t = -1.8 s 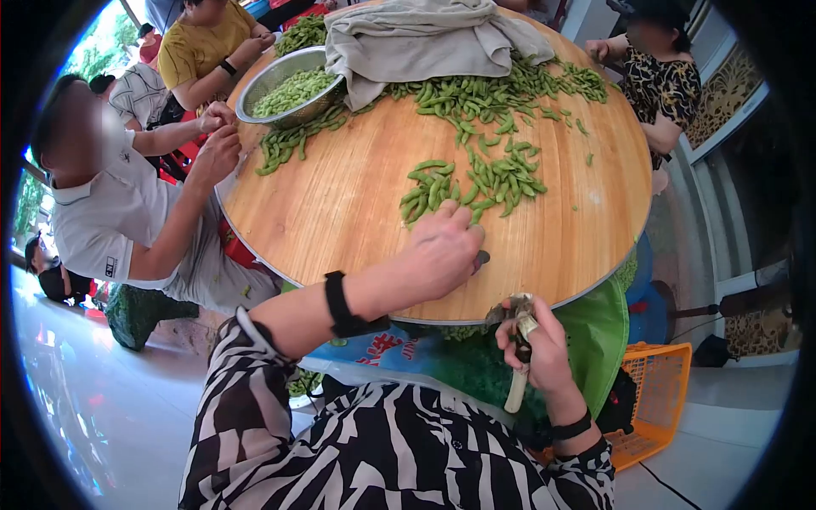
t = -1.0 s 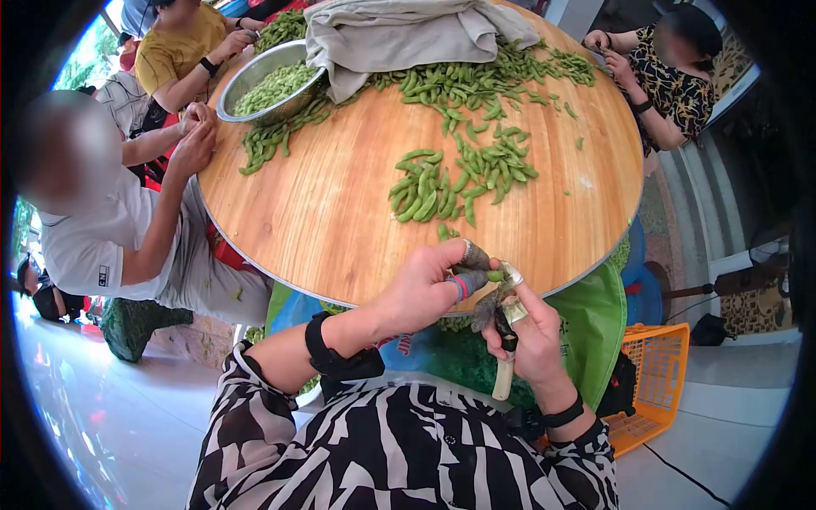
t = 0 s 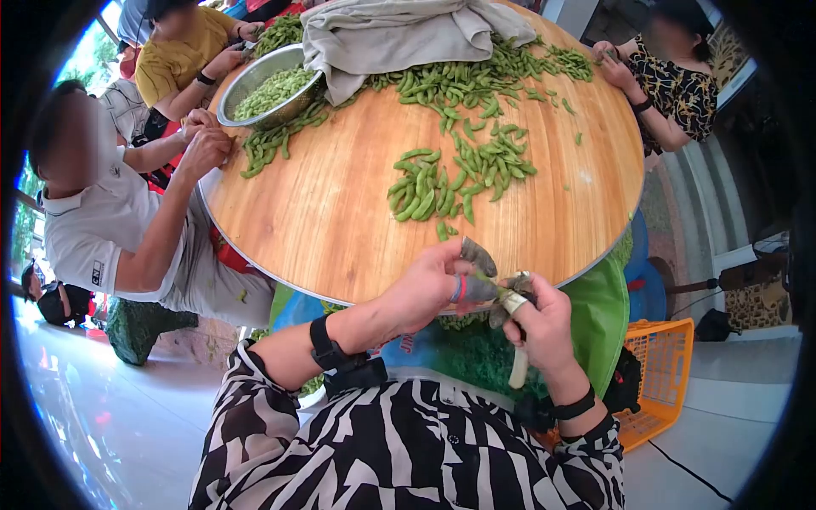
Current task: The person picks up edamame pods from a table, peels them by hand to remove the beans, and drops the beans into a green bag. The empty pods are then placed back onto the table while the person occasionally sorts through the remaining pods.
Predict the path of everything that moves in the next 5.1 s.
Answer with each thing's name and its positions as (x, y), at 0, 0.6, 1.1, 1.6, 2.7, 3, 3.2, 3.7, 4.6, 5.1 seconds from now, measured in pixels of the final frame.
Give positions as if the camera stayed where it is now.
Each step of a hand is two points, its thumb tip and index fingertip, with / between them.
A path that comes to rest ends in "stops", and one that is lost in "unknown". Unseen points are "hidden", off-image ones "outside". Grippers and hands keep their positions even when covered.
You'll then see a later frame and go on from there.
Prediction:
small knife with cream handle: (520, 349) (515, 347) (510, 349) hidden (517, 347) (505, 349) (501, 350) (503, 350) hidden hidden
green edamame pod: (442, 233) (442, 233) (442, 233) (442, 233) (463, 258) (468, 264) (478, 272) (474, 285) (463, 306) (460, 312)
left hand: (489, 284)/(491, 274) (482, 296)/(491, 283) (479, 290)/(486, 276) (474, 272)/(484, 277) (429, 261)/(429, 242) (452, 275)/(458, 256) (464, 285)/(473, 266) (462, 283)/(474, 272) (461, 310)/(456, 294) (478, 315)/(467, 328)
right hand: (508, 301)/(501, 290) (515, 302)/(494, 270) (500, 299)/(485, 271) (496, 309)/(496, 272) (515, 306)/(490, 289) (503, 293)/(482, 264) (501, 293)/(477, 262) (496, 298)/(477, 270) (493, 286)/(476, 289) (495, 294)/(501, 284)

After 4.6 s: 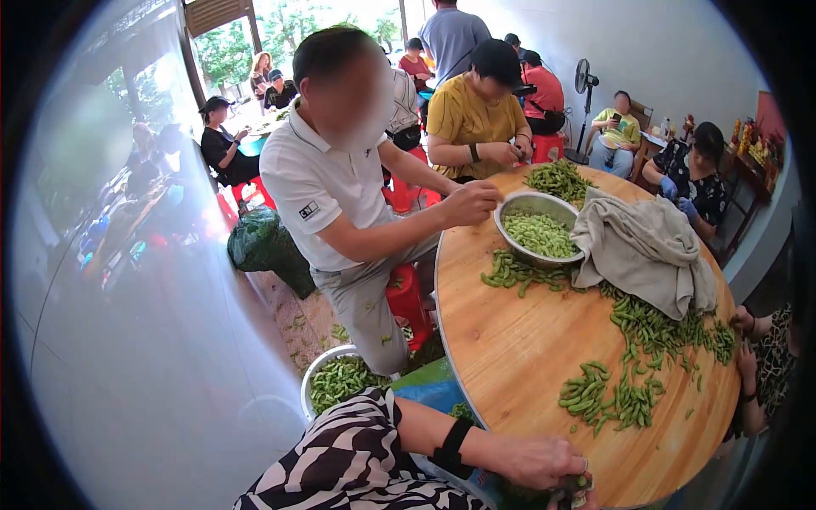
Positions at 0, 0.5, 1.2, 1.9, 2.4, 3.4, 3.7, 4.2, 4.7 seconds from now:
green edamame pod: (581, 482) (575, 484) (566, 488) (560, 498) (531, 449) (470, 346) stops
green edamame pod: hidden hidden hidden hidden hidden (594, 463) (599, 467) (606, 475) (613, 485)
left hand: (564, 484)/(569, 473) (567, 493)/(553, 497) (549, 489)/(545, 490) (526, 500)/(541, 495) (480, 355)/(494, 349) (575, 465)/(588, 454) (577, 471)/(591, 458) (585, 474)/(598, 462) (579, 481)/(607, 475)
right hand: (588, 481)/(574, 477) (582, 487)/(588, 483) (574, 497)/(580, 490) (555, 509)/(559, 505) (563, 509)/(564, 498) (584, 487)/(583, 464) (592, 487)/(587, 466) (594, 491)/(595, 466) (604, 500)/(604, 473)

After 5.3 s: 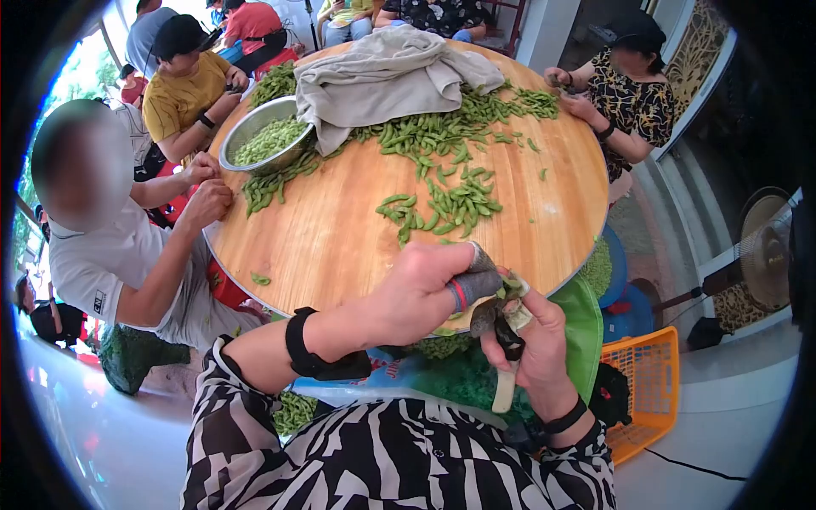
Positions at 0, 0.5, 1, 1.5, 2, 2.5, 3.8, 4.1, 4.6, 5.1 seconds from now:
small knife with cream handle: (509, 358) (515, 330) (519, 359) (513, 359) (537, 376) (553, 386) (503, 361) (501, 372) (494, 373) (487, 375)
green edamame pod: (510, 283) (494, 316) (503, 346) (365, 312) (259, 277) stops
left hand: (489, 289)/(494, 275) (479, 327)/(487, 308) (470, 353)/(480, 338) (301, 287)/(320, 266) (440, 320)/(474, 295) (429, 368)/(457, 354) (383, 306)/(401, 287) (402, 288)/(416, 271) (405, 299)/(407, 291) (409, 310)/(418, 294)
right hand: (516, 307)/(496, 270) (494, 327)/(500, 309) (500, 357)/(506, 336) (501, 359)/(506, 339) (535, 343)/(525, 325) (492, 363)/(492, 355) (480, 316)/(469, 297) (494, 328)/(474, 321) (486, 335)/(467, 324) (474, 330)/(456, 322)

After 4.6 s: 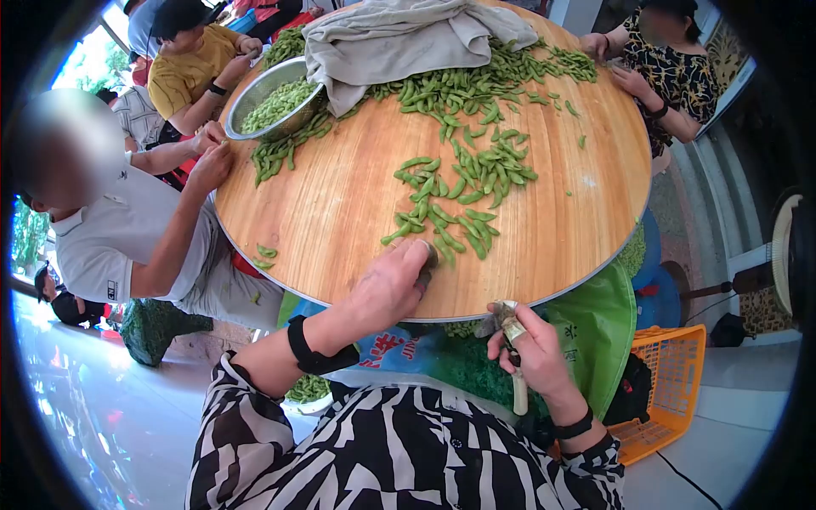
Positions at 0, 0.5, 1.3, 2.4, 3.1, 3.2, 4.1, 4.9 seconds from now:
small knife with cream handle: (516, 370) (509, 372) (502, 372) (502, 370) (517, 345) (510, 349) (494, 364) (504, 364)
green edamame pod: hidden hidden (465, 298) (484, 304) (501, 325) (476, 318) (250, 206) (250, 206)
green edamame pod: (396, 233) (396, 233) (396, 233) (396, 233) (396, 233) (396, 233) (481, 285) (491, 299)
left hand: (423, 279)/(425, 270) (427, 292)/(438, 274) (448, 313)/(456, 292) (467, 308)/(465, 275) (482, 329)/(493, 296) (457, 331)/(474, 309) (463, 294)/(467, 282) (473, 306)/(482, 291)
right hand: (511, 326)/(491, 311) (498, 321)/(479, 307) (494, 326)/(477, 300) (495, 323)/(478, 295) (495, 343)/(495, 312) (492, 347)/(489, 319) (498, 312)/(476, 283) (505, 315)/(481, 289)

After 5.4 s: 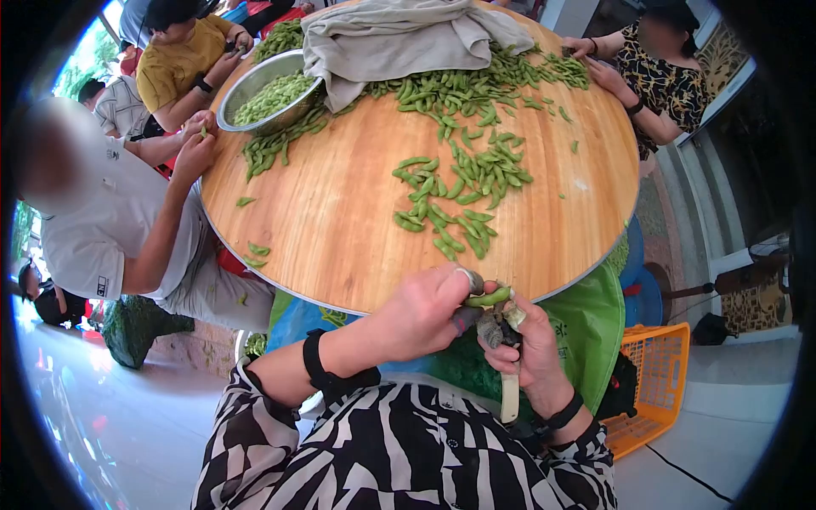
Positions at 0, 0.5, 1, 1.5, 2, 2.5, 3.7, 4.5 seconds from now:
small knife with cream handle: (510, 366) (507, 364) (519, 325) (509, 351) (502, 346) (510, 362) (494, 356) (497, 356)
green edamame pod: (490, 297) (498, 298) (494, 307) (482, 331) (401, 289) (328, 248) stops
left hand: (468, 307)/(482, 286) (479, 299)/(480, 301) (471, 324)/(471, 318) (467, 342)/(472, 326) (419, 327)/(442, 308) (417, 235)/(410, 221) (454, 299)/(458, 284) (454, 287)/(465, 273)
right hand: (510, 311)/(488, 287) (507, 313)/(484, 287) (499, 317)/(508, 288) (496, 348)/(502, 332) (491, 346)/(495, 333) (498, 334)/(488, 312) (492, 305)/(468, 280) (495, 299)/(473, 273)

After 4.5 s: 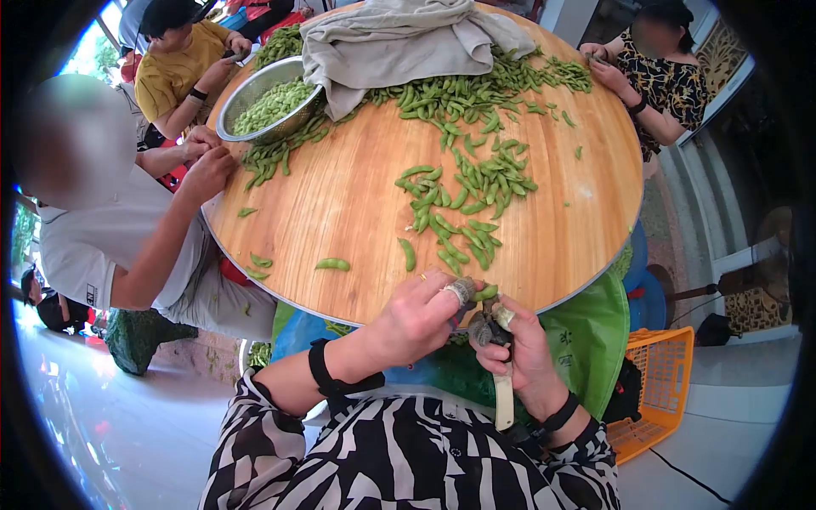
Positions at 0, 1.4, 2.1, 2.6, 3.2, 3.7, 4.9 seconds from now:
small knife with cream handle: (502, 370) (514, 341) (528, 361) (537, 367) (537, 368) (525, 366) (524, 338)
green edamame pod: (485, 293) (409, 292) (315, 267) stops
green edamame pod: (408, 254) (408, 254) (479, 289) (510, 285) (509, 300) (503, 289) (497, 325)
left hand: (459, 301)/(470, 288) (384, 325)/(407, 300) (470, 294)/(472, 292) (494, 288)/(500, 277) (486, 293)/(501, 292) (488, 298)/(491, 289) (469, 337)/(479, 332)
right hand: (500, 312)/(478, 287) (506, 337)/(507, 324) (520, 317)/(494, 292) (540, 310)/(507, 279) (528, 312)/(502, 291) (518, 309)/(493, 282) (509, 335)/(511, 319)

